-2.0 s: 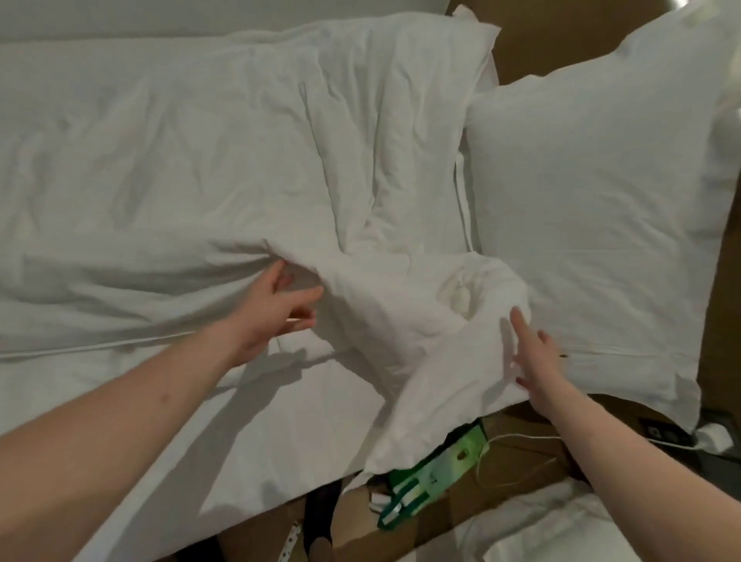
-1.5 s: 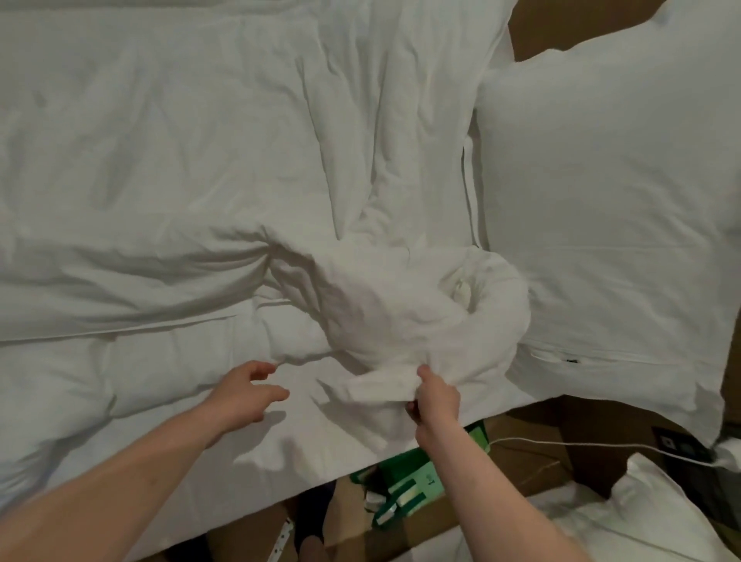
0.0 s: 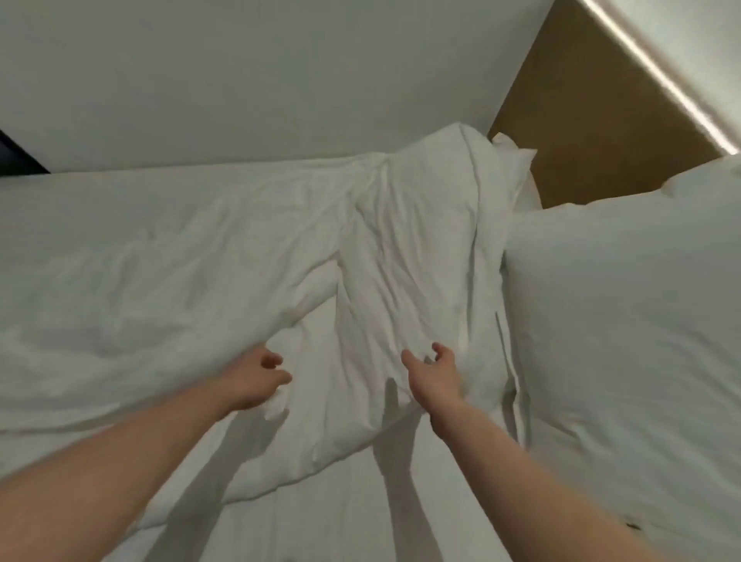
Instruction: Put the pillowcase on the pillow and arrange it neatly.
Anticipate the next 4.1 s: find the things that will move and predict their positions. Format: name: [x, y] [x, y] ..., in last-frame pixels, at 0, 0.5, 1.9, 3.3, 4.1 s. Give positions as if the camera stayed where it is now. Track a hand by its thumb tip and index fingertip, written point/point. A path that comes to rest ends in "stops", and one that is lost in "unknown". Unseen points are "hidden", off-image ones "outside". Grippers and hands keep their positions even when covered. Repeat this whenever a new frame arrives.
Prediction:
white duvet: [266, 319] [256, 347] [307, 425] [321, 396] [186, 435]
left hand: [289, 382]/[280, 367] [258, 448]/[262, 477] [330, 459]/[330, 457] [271, 268]/[257, 229] [135, 450]/[139, 418]
right hand: [405, 355]/[433, 350] [415, 356]/[431, 374] [590, 524]/[582, 527] [545, 272]/[575, 253] [289, 385]/[300, 329]

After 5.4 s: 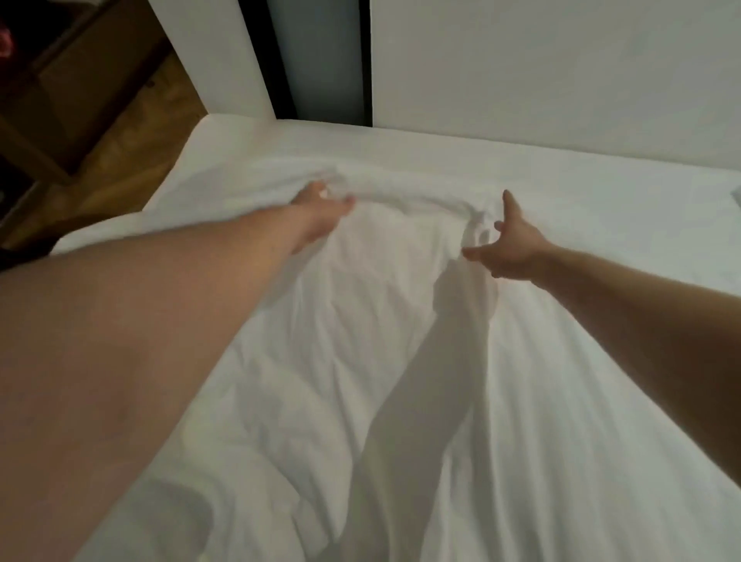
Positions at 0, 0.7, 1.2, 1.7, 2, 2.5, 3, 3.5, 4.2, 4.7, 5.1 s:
white duvet: [405, 371] [450, 381] [450, 381] outside outside outside outside outside [444, 392] stops
left hand: [356, 197]/[335, 191] [549, 450]/[517, 413] outside outside outside outside outside outside outside [456, 484]/[436, 410] [213, 525]/[201, 441]
right hand: [465, 246]/[505, 196] outside/[608, 526] outside outside outside outside outside outside outside [686, 502]/[677, 419] [493, 536]/[505, 444]

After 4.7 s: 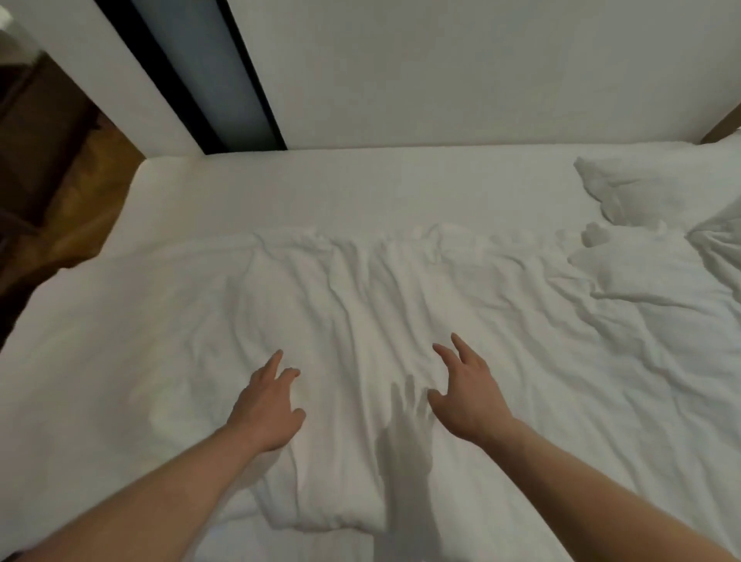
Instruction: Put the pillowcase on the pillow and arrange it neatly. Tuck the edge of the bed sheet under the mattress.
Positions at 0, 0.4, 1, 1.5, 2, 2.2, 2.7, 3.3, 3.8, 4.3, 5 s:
white duvet: [405, 371] [405, 371] [405, 371] [223, 377] [217, 381] [232, 384] [250, 379] [250, 379] [224, 366] [184, 365] [270, 356]
left hand: [304, 404]/[298, 364] [153, 452]/[144, 408] [126, 447]/[119, 405] [113, 454]/[100, 416] [5, 465]/outside outside outside [53, 326]/[35, 311] [33, 330]/[24, 330] outside [146, 298]/[133, 267]
right hand: [431, 388]/[439, 342] [322, 428]/[340, 376] [249, 455]/[273, 398] [186, 484]/[232, 423] [165, 485]/[201, 431] [114, 514]/[156, 456] [161, 460]/[183, 416] [171, 345]/[195, 313] [187, 324]/[198, 319] [142, 264]/[144, 262] [192, 297]/[209, 270]

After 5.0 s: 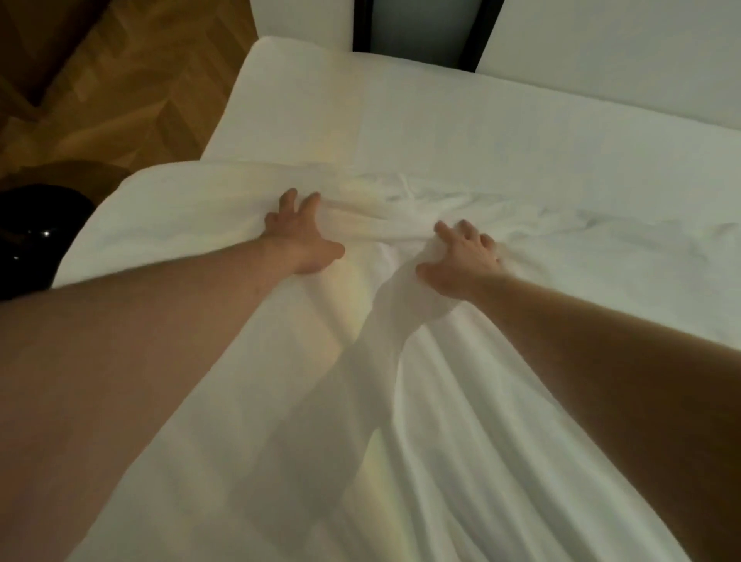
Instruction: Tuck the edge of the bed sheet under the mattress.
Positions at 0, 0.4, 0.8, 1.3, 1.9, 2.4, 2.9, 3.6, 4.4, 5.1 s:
white duvet: [475, 371] [489, 376] [498, 374] [474, 375] [474, 375] [729, 372] [730, 366] outside outside outside
left hand: [345, 255]/[316, 197] [355, 308]/[330, 233] [360, 306]/[339, 236] [461, 304]/[466, 246] outside/[646, 312] [738, 369]/[623, 298] [732, 363]/[620, 296] [737, 366]/[681, 304] outside outside
right hand: [417, 267]/[437, 227] [442, 318]/[482, 273] [454, 340]/[499, 300] [612, 352]/[640, 314] outside outside outside outside outside outside

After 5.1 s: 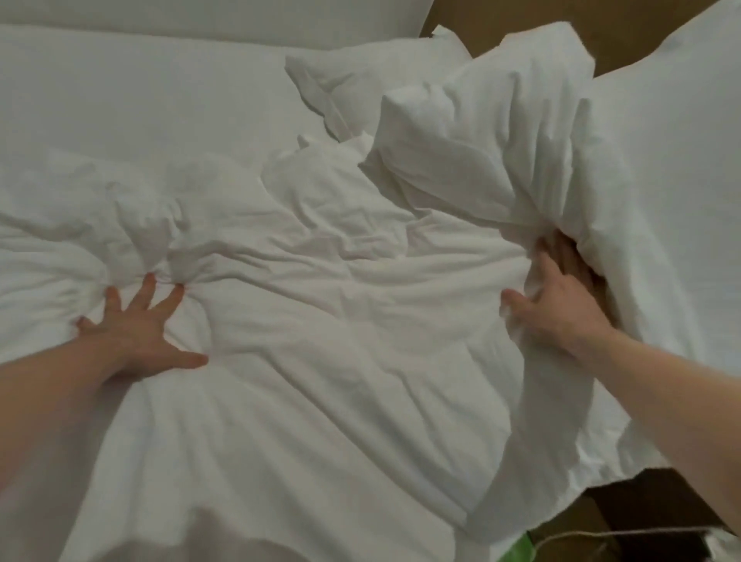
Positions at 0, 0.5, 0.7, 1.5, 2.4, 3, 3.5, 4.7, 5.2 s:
white duvet: [255, 336] [192, 391] [192, 391] [192, 391] outside outside outside outside outside
left hand: [214, 355]/[179, 281] [205, 480]/[195, 432] outside/[169, 561] unknown
right hand: [504, 290]/[539, 245] [340, 482]/[377, 431] outside/[292, 550] unknown

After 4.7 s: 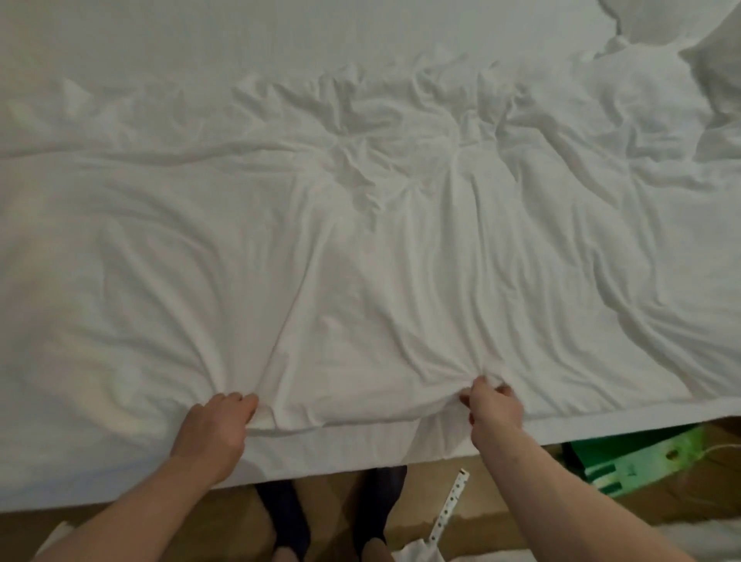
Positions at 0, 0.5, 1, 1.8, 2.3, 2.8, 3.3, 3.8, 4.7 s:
white duvet: [301, 261] [341, 254] [461, 224] [502, 236] [624, 190] outside [653, 176] [690, 157] outside
left hand: [230, 433]/[244, 430] [353, 382]/[357, 380] [524, 335]/[494, 326] [602, 396]/[560, 363] outside/[719, 250] outside outside outside outside
right hand: [477, 379]/[478, 387] [520, 363]/[547, 347] [631, 345]/[654, 308] outside outside outside outside outside outside

